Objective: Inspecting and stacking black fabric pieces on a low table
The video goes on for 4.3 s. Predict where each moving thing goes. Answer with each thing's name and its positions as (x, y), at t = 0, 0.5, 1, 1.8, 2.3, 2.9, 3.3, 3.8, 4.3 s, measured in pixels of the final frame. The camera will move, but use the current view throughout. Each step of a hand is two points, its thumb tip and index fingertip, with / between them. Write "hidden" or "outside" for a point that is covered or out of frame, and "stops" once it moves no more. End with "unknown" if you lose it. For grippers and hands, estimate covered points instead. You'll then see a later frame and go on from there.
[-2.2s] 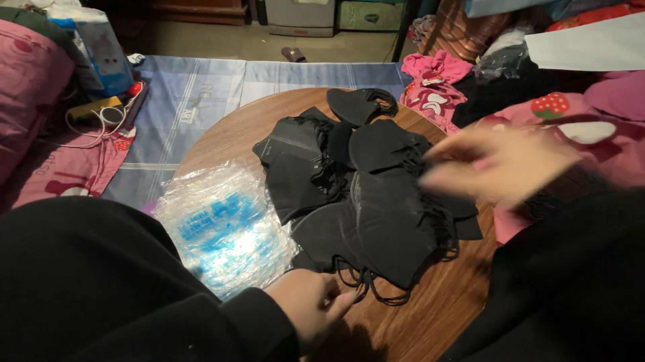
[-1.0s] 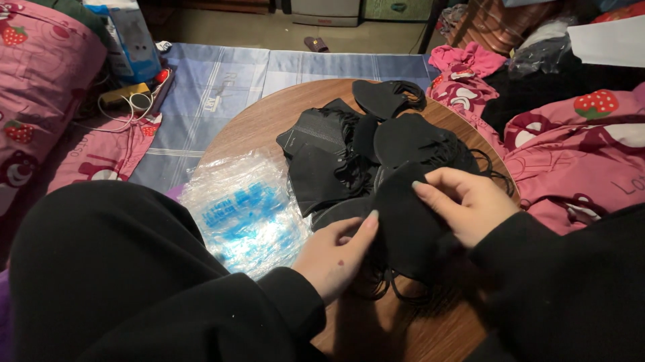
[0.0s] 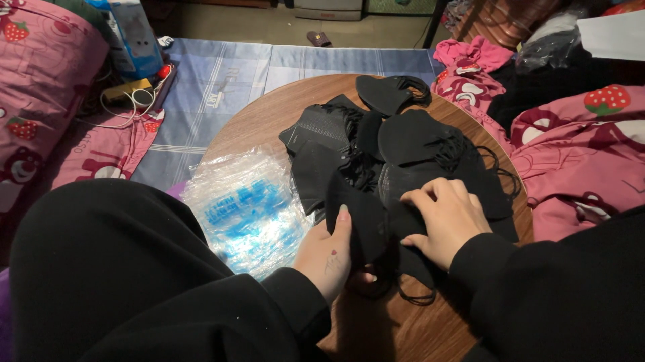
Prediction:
stack of black fabric masks: (360, 221) (360, 221) (354, 213) (389, 231) (389, 232) (361, 209) (352, 204) stops
black fabric mask: (406, 213) (405, 216) (420, 199) (397, 231) (397, 232) hidden hidden hidden hidden
left hand: (344, 208)/(363, 232) (346, 209)/(363, 230) (351, 197)/(372, 221) (380, 211)/(392, 247) (380, 212)/(391, 250) (353, 196)/(358, 224) (330, 188)/(343, 215) (333, 190)/(348, 217) (334, 190)/(350, 218)
right hand: (411, 242)/(407, 200) (412, 242)/(416, 212) (450, 170)/(451, 155) (398, 209)/(391, 186) (398, 212)/(392, 187) (404, 221)/(416, 208) (412, 255)/(410, 202) (413, 254)/(411, 198) (413, 252)/(400, 198)

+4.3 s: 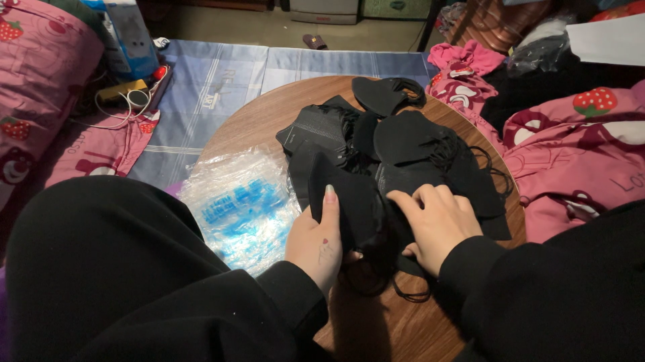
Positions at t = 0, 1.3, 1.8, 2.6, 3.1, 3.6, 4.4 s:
stack of black fabric masks: (351, 204) (352, 211) (385, 225) (382, 229) (375, 239) (331, 199) (344, 207)
black fabric mask: (405, 211) (398, 215) (393, 225) hidden hidden hidden hidden
left hand: (330, 189)/(346, 217) (355, 192)/(373, 215) (372, 202)/(382, 234) (370, 211)/(380, 242) (381, 234)/(381, 258) (314, 184)/(338, 215) (331, 179)/(338, 209)
right hand: (408, 251)/(396, 197) (405, 194)/(406, 173) (395, 201)/(388, 179) (392, 206)/(387, 180) (379, 229)/(365, 203) (403, 232)/(409, 200) (423, 199)/(434, 193)

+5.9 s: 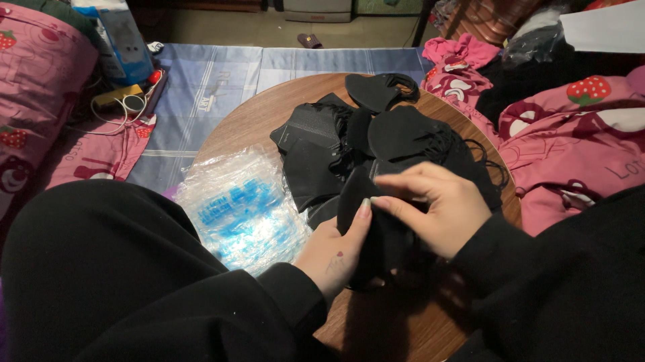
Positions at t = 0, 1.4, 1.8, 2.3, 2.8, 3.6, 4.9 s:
stack of black fabric masks: (375, 226) (337, 210) (346, 211) (345, 210) (347, 210) (380, 223) (373, 225)
black fabric mask: hidden (404, 205) (404, 205) (408, 216) (408, 179) (387, 223) hidden
left hand: (365, 203)/(378, 233) (306, 185)/(328, 206) (316, 185)/(340, 218) (317, 186)/(343, 214) (331, 187)/(353, 214) (371, 201)/(383, 225) (367, 208)/(372, 237)
right hand: (385, 205)/(381, 183) (410, 230)/(411, 189) (415, 238)/(409, 184) (417, 217)/(422, 193) (446, 148)/(450, 141) (390, 198)/(379, 182) (381, 221)/(377, 157)

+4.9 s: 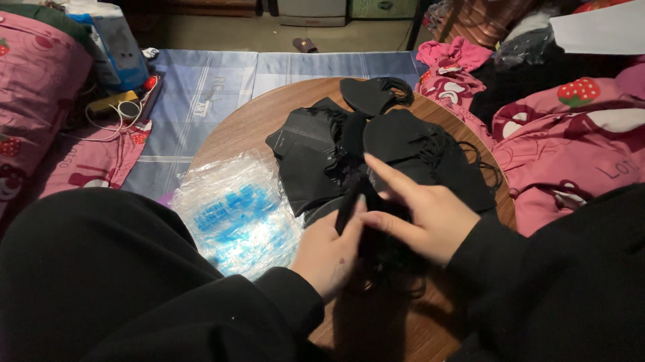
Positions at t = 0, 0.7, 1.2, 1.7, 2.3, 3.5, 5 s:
stack of black fabric masks: (368, 226) (328, 189) (327, 194) (329, 197) (358, 217) (368, 227) (331, 202)
black fabric mask: hidden (399, 208) (399, 208) (414, 206) (389, 214) hidden hidden
left hand: (362, 209)/(368, 238) (308, 167)/(317, 192) (312, 160)/(322, 199) (310, 166)/(319, 202) (355, 190)/(376, 216) (376, 230)/(375, 240) (318, 178)/(326, 206)
right hand: (376, 221)/(371, 159) (402, 233)/(400, 191) (402, 232)/(399, 186) (413, 190)/(425, 181) (384, 183)/(383, 164) (368, 218)/(348, 180) (408, 203)/(416, 189)

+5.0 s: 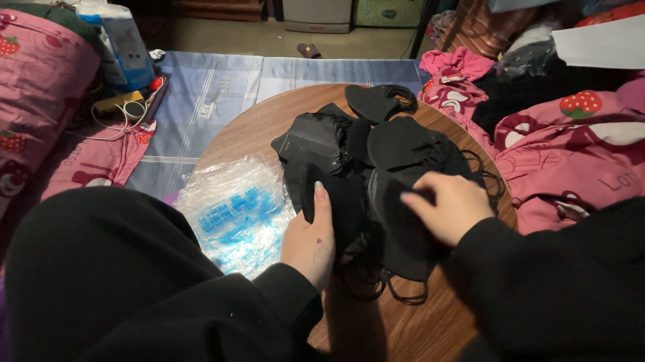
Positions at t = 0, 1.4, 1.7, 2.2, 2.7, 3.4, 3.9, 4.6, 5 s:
stack of black fabric masks: (336, 206) (369, 220) (379, 222) (377, 220) (378, 220) (378, 220) (378, 220) (348, 210) (345, 209)
black fabric mask: (411, 216) (381, 225) hidden hidden hidden hidden hidden hidden hidden
black fabric mask: hidden hidden hidden hidden hidden hidden hidden (402, 205) (423, 179)
left hand: (325, 182)/(331, 210) (367, 223)/(371, 239) (365, 247)/(368, 224) (369, 243)/(370, 229) (368, 242)/(369, 229) (369, 241)/(370, 233) (368, 242)/(369, 233) (353, 202)/(354, 228) (344, 191)/(346, 225)
right hand: (411, 209)/(419, 195) (379, 206)/(376, 179) (365, 219)/(367, 188) (366, 224)/(364, 191) (366, 226)/(364, 192) (366, 226)/(364, 191) (367, 227)/(363, 188) (401, 224)/(401, 183) (426, 170)/(438, 163)

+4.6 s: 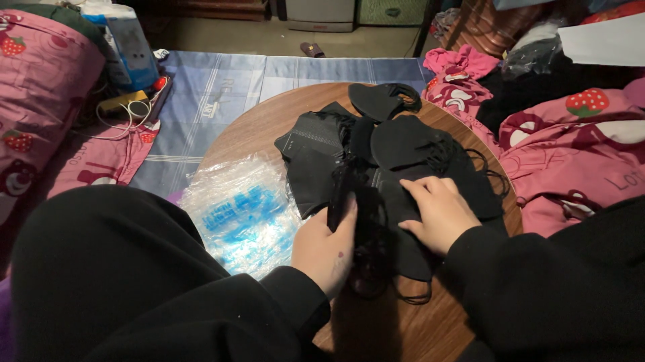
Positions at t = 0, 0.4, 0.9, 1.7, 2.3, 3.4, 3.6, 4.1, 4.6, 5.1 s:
stack of black fabric masks: (351, 211) (348, 210) (373, 223) (371, 221) (368, 222) (326, 198) (326, 198) (326, 199) (333, 207) (369, 220)
black fabric mask: (405, 206) (426, 180) (393, 221) hidden hidden hidden hidden hidden hidden hidden
black fabric mask: hidden hidden hidden hidden hidden (399, 217) (397, 217) (399, 234) (400, 193) (387, 225)
left hand: (355, 203)/(357, 229) (347, 191)/(349, 226) (364, 192)/(389, 224) (377, 230)/(377, 247) (374, 223)/(372, 247) (317, 172)/(319, 198) (317, 173)/(320, 200) (315, 173)/(319, 201) (319, 180)/(345, 205) (369, 188)/(394, 206)
right hand: (404, 225)/(404, 184) (429, 171)/(441, 164) (388, 194)/(384, 177) (383, 204)/(376, 160) (377, 222)/(364, 177) (403, 227)/(408, 194) (398, 223)/(410, 210) (395, 230)/(400, 204) (418, 178)/(419, 164) (388, 204)/(392, 185)

